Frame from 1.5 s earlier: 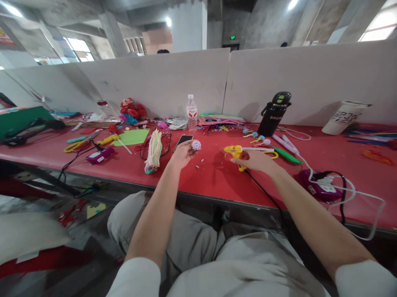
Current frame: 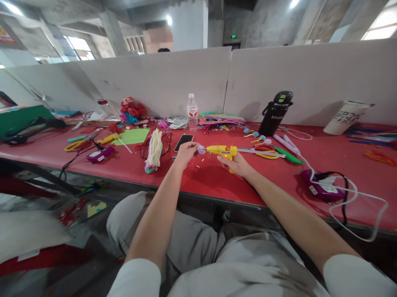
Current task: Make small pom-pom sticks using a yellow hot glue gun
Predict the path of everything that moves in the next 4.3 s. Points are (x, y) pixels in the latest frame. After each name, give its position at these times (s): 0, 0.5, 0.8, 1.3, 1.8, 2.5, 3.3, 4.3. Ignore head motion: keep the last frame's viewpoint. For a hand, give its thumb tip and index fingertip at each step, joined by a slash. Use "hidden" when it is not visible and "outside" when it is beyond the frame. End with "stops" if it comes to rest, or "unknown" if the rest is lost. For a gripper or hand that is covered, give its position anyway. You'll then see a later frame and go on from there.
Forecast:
purple pom-pom stick: (201, 149) (202, 150) (201, 150) (195, 145) (191, 142) (193, 145) (201, 150) (204, 152)
yellow hot glue gun: (225, 152) (225, 152) (225, 152) (233, 149) (238, 152) stops
small lilac pipe cleaner piece: (198, 167) (198, 167) (198, 167) (198, 167) (198, 167) (202, 161) (210, 150) (208, 152)
left hand: (201, 145)/(201, 146) (201, 145)/(201, 146) (201, 145)/(201, 146) (194, 140)/(194, 140) (190, 138)/(190, 139) (193, 138)/(192, 140) (200, 146)/(200, 146) (202, 147)/(204, 149)
right hand: (218, 158)/(223, 164) (219, 158)/(224, 164) (219, 158)/(219, 160) (226, 154)/(228, 153) (235, 167)/(245, 170) (202, 161)/(202, 162) (212, 151)/(211, 152) (209, 153)/(209, 155)

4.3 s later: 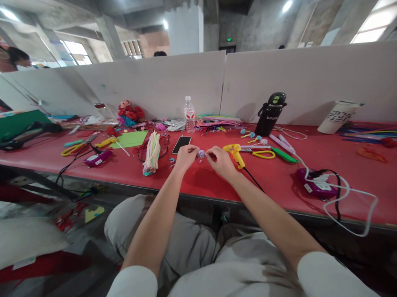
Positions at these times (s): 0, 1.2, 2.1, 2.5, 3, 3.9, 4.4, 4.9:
yellow hot glue gun: (235, 153) (235, 153) (235, 153) (235, 153) (235, 153) (224, 153) stops
left hand: (199, 149)/(201, 150) (198, 148)/(200, 148) (198, 148)/(200, 148) (198, 148)/(200, 148) (194, 147)/(195, 144) (199, 148)/(199, 147) stops
right hand: (206, 155)/(206, 157) (203, 160)/(200, 151) stops

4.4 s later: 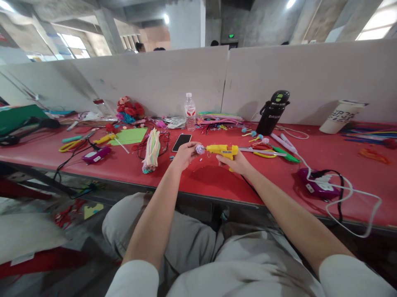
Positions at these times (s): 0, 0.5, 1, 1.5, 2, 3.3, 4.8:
purple pom-pom stick: (200, 149) (200, 149) (199, 149) (200, 148) (200, 149) (186, 141) (187, 141)
yellow hot glue gun: (226, 151) (226, 151) (226, 151) (225, 151) (225, 151) (236, 151) (240, 153)
left hand: (199, 146)/(200, 145) (199, 146)/(200, 145) (199, 146)/(200, 145) (200, 146)/(200, 145) (200, 146)/(200, 145) (186, 138)/(186, 137) (187, 137)/(186, 136)
right hand: (217, 157)/(219, 161) (217, 156)/(219, 160) (217, 157)/(217, 159) (217, 157)/(216, 157) (217, 157)/(216, 156) (237, 162)/(249, 164) (207, 158)/(205, 158)

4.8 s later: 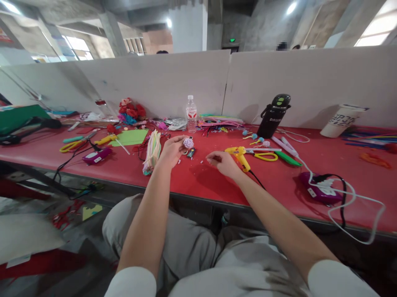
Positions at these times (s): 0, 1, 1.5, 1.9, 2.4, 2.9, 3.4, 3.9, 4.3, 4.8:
purple pom-pom stick: (189, 143) (201, 151) (203, 152) (203, 153) (204, 154) (202, 149) (203, 150) stops
left hand: (188, 139)/(187, 138) (201, 148)/(202, 146) (204, 148)/(204, 148) (204, 149)/(205, 148) (204, 149)/(205, 149) (201, 144)/(200, 143) (202, 144)/(201, 143) (203, 145)/(203, 144) stops
right hand: (208, 160)/(206, 159) (211, 152)/(211, 153) (212, 151)/(210, 153) (210, 153)/(208, 153) (210, 155)/(205, 154) (212, 153)/(210, 153) (210, 154)/(209, 155) stops

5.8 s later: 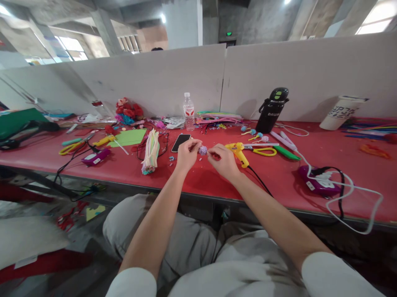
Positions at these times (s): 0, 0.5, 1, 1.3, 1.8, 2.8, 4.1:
right hand: (210, 154)/(208, 156) (210, 151)/(210, 155) (213, 147)/(211, 153) (206, 154)/(205, 144) (203, 157)/(200, 146) (205, 157)/(200, 147) (207, 153)/(204, 150)

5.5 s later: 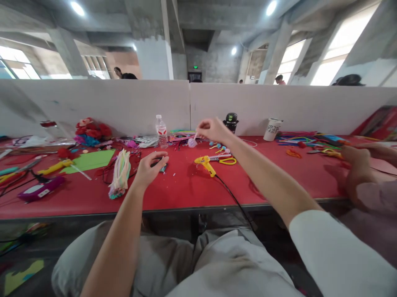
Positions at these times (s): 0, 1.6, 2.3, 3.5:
purple pom-pom stick: (192, 143) (228, 150) stops
left hand: (169, 159)/(168, 154) (177, 169)/(178, 162) (236, 182)/(239, 169) (202, 162)/(204, 167)
right hand: (196, 132)/(198, 134) (238, 146)/(238, 145) (220, 194)/(212, 187) (201, 180)/(194, 171)

